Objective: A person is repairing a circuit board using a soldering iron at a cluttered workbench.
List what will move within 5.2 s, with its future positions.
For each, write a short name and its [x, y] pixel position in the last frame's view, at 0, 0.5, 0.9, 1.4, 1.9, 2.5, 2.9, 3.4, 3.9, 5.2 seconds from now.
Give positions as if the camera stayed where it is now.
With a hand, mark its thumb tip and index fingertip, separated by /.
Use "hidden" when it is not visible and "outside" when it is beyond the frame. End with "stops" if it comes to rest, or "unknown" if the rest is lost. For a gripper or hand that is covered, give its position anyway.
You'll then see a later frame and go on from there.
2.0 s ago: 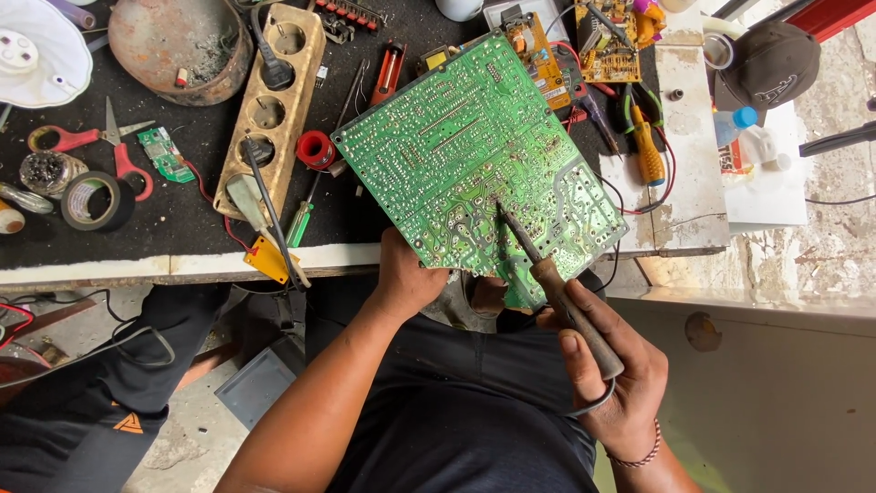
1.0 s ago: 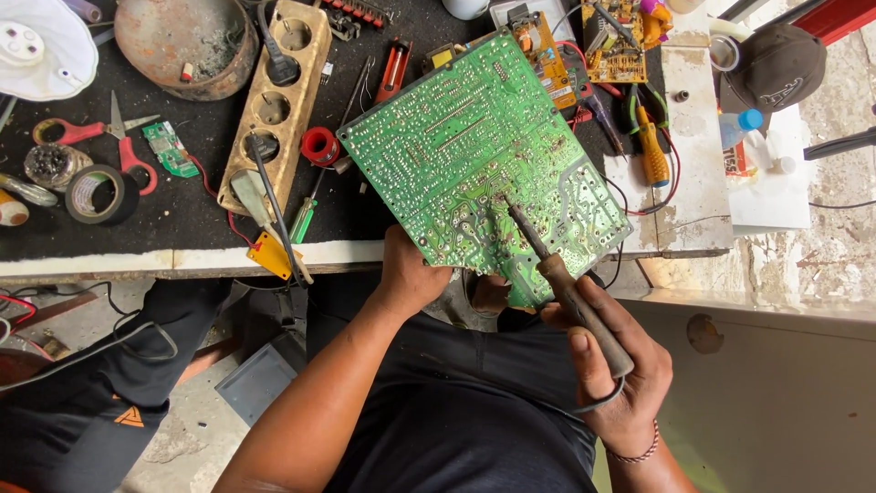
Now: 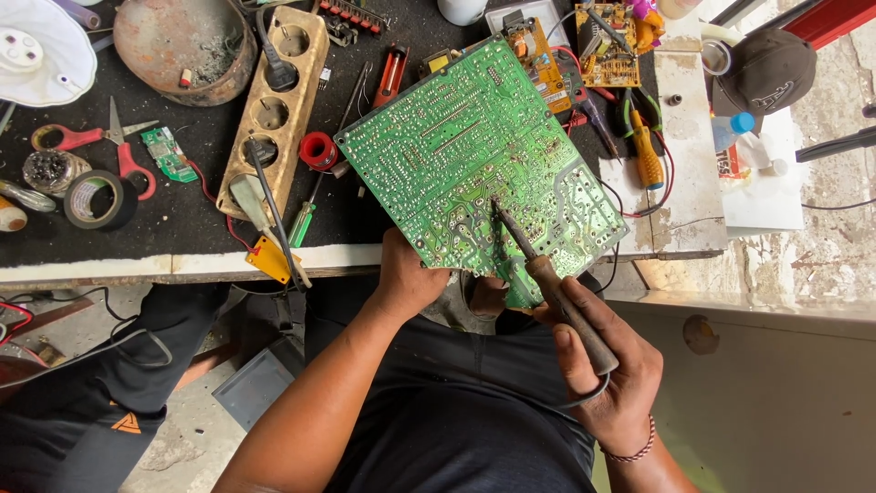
soldering iron with wooden handle: [553, 289] [567, 285] [550, 290] [550, 286] [545, 291] [632, 236] [555, 233] [552, 240] [549, 239] [599, 202]
left hand: [447, 232]/[445, 255] [447, 232]/[443, 255] [447, 233]/[443, 256] [447, 231]/[443, 256] [446, 231]/[442, 256] [446, 229]/[442, 256] [447, 226]/[443, 254] [443, 221]/[439, 251] [441, 220]/[435, 250] [481, 204]/[459, 220]
right hand: [560, 332]/[572, 285] [571, 332]/[583, 288] [557, 335]/[569, 292] [547, 330]/[563, 290] [547, 336]/[560, 293] [542, 323]/[604, 273] [530, 300]/[534, 277] [534, 291]/[527, 285] [537, 286]/[527, 287] [563, 256]/[572, 244]

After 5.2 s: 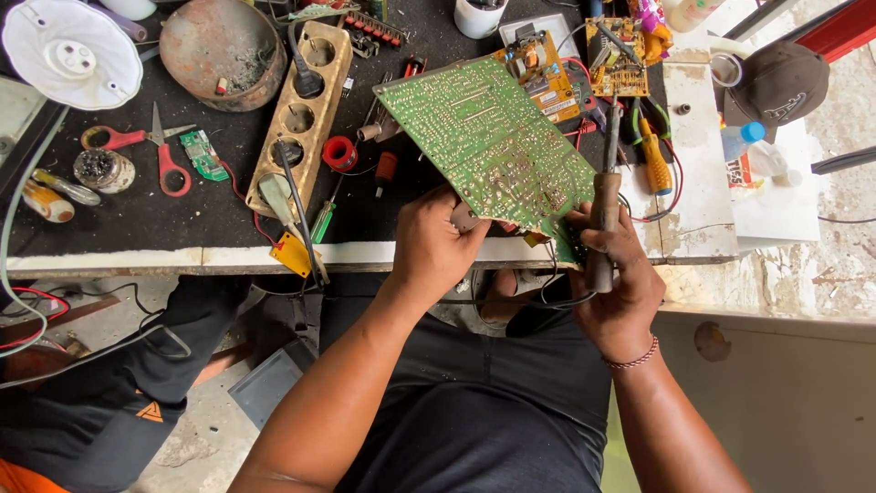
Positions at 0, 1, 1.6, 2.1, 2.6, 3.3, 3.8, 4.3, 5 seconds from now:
large green circuit board: [495, 153] [501, 168] [509, 179] stops
soldering iron with wooden handle: [605, 200] [611, 314] [567, 335] [555, 330] [538, 326] stops
left hand: [492, 201]/[471, 216] [467, 229]/[470, 229] [470, 245]/[474, 246] [470, 242]/[476, 232] stops
right hand: [570, 253]/[579, 240] [575, 381]/[596, 364] [585, 386]/[586, 337] [570, 378]/[573, 332] [554, 374]/[555, 331] [542, 370]/[544, 334] [543, 369]/[547, 332] stops

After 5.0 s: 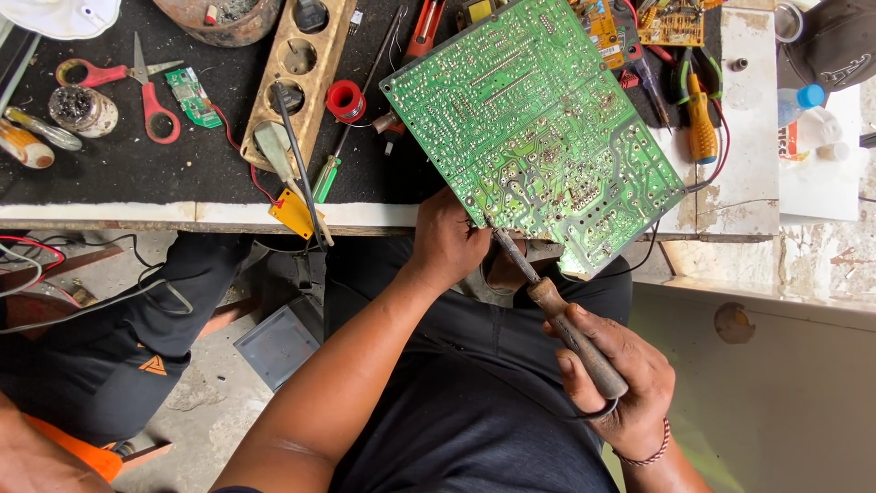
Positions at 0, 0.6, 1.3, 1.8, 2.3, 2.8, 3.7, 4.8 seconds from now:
large green circuit board: [532, 133] [537, 132] [542, 131] [548, 133] [549, 132] [547, 131] [552, 124] [550, 122]
soldering iron with wooden handle: [554, 308] [560, 306] [572, 298] [580, 301] [579, 298] [579, 300] [632, 224] [632, 181]
left hand: [488, 210]/[496, 201] [495, 210]/[475, 154] [504, 205]/[475, 177] [510, 220]/[490, 178] [507, 218]/[490, 174] [509, 216]/[495, 176] [511, 214]/[498, 176] [508, 207]/[501, 172]
right hand: [564, 355]/[574, 316] [567, 354]/[579, 312] [578, 344]/[593, 301] [584, 348]/[599, 303] [583, 346]/[599, 302] [584, 347]/[599, 302] [560, 293]/[607, 263] [580, 225]/[585, 221]

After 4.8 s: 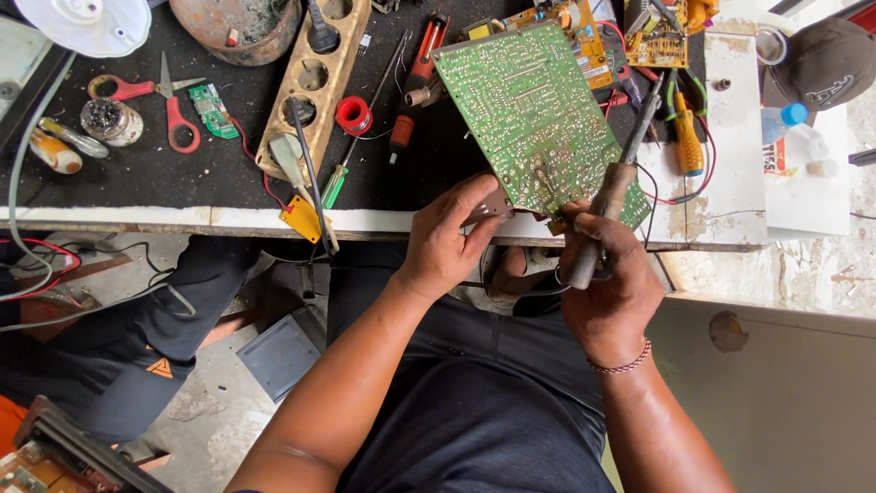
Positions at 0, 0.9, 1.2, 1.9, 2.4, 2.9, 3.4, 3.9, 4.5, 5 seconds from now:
large green circuit board: [539, 131] [537, 132] [536, 131] [537, 129] [537, 130] [535, 125] [531, 97] [526, 107] [523, 127] [514, 125]
soldering iron with wooden handle: [615, 185] [607, 184] [606, 186] [610, 186] [612, 186] [618, 177] [679, 180] [648, 166] [679, 229] [656, 190]
left hand: [502, 212]/[495, 178] [504, 219]/[493, 181] [516, 218]/[499, 182] [522, 216]/[510, 175] [525, 217]/[507, 181] [525, 204]/[507, 176] [555, 195]/[532, 152] [548, 169]/[530, 133] [538, 176]/[510, 139] [531, 183]/[501, 151]
right hand: [568, 227]/[572, 222] [566, 225]/[573, 220] [564, 227]/[571, 219] [566, 227]/[575, 214] [567, 228]/[580, 214] [569, 215]/[579, 206] [575, 222]/[612, 209] [557, 223]/[610, 200] [614, 299]/[666, 271] [562, 260]/[636, 246]

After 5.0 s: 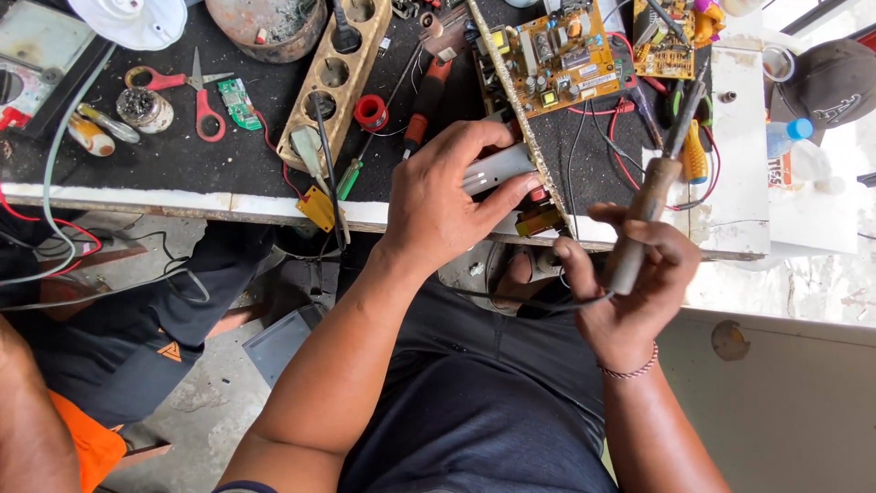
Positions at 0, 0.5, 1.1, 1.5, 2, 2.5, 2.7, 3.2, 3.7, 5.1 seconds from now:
large green circuit board: [523, 120] [535, 98] [553, 96] [527, 102] [480, 125] [455, 148] [450, 150] stops
soldering iron with wooden handle: [656, 186] [641, 165] [651, 158] [606, 179] [560, 193] [557, 247] [551, 254] [520, 256] [505, 268] [501, 268]
left hand: [537, 176]/[510, 145] [559, 153]/[540, 117] [569, 138]/[556, 99] [539, 161]/[528, 125] [476, 170]/[465, 135] [425, 194]/[412, 152] [418, 199]/[404, 157] [408, 202]/[397, 162] stops
right hand: [565, 252]/[636, 239] [580, 217]/[623, 219] [577, 223]/[632, 217] [542, 239]/[591, 229] [498, 266]/[547, 238] [557, 308]/[577, 251] [563, 316]/[567, 260] [545, 308]/[542, 255] [527, 314]/[531, 268] [523, 315]/[523, 268]

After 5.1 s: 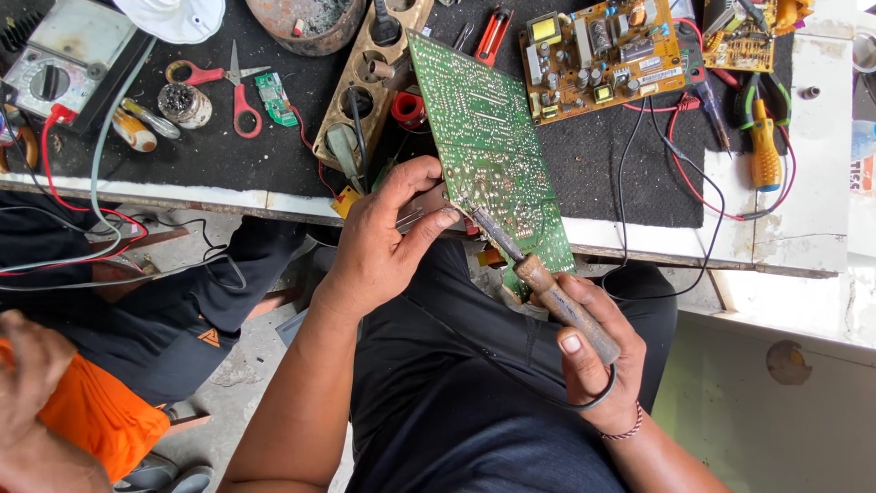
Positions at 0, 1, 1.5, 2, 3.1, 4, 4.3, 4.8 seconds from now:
large green circuit board: [489, 159] [486, 159] [488, 159] [487, 159] [503, 149] [539, 134] [546, 131] [553, 125]
soldering iron with wooden handle: [543, 283] [543, 285] [545, 284] [543, 283] [574, 279] [612, 269] [618, 264] [621, 262]
left hand: [450, 215]/[442, 169] [448, 214]/[440, 168] [449, 212]/[440, 168] [446, 211]/[443, 168] [475, 196]/[470, 141] [514, 187]/[535, 94] [518, 185]/[546, 90] [533, 182]/[538, 73]
right hand: [567, 337]/[568, 284] [566, 339]/[568, 287] [569, 338]/[570, 286] [568, 336]/[567, 284] [602, 337]/[606, 275] [647, 328]/[638, 264] [654, 326]/[644, 261] [655, 325]/[648, 259]

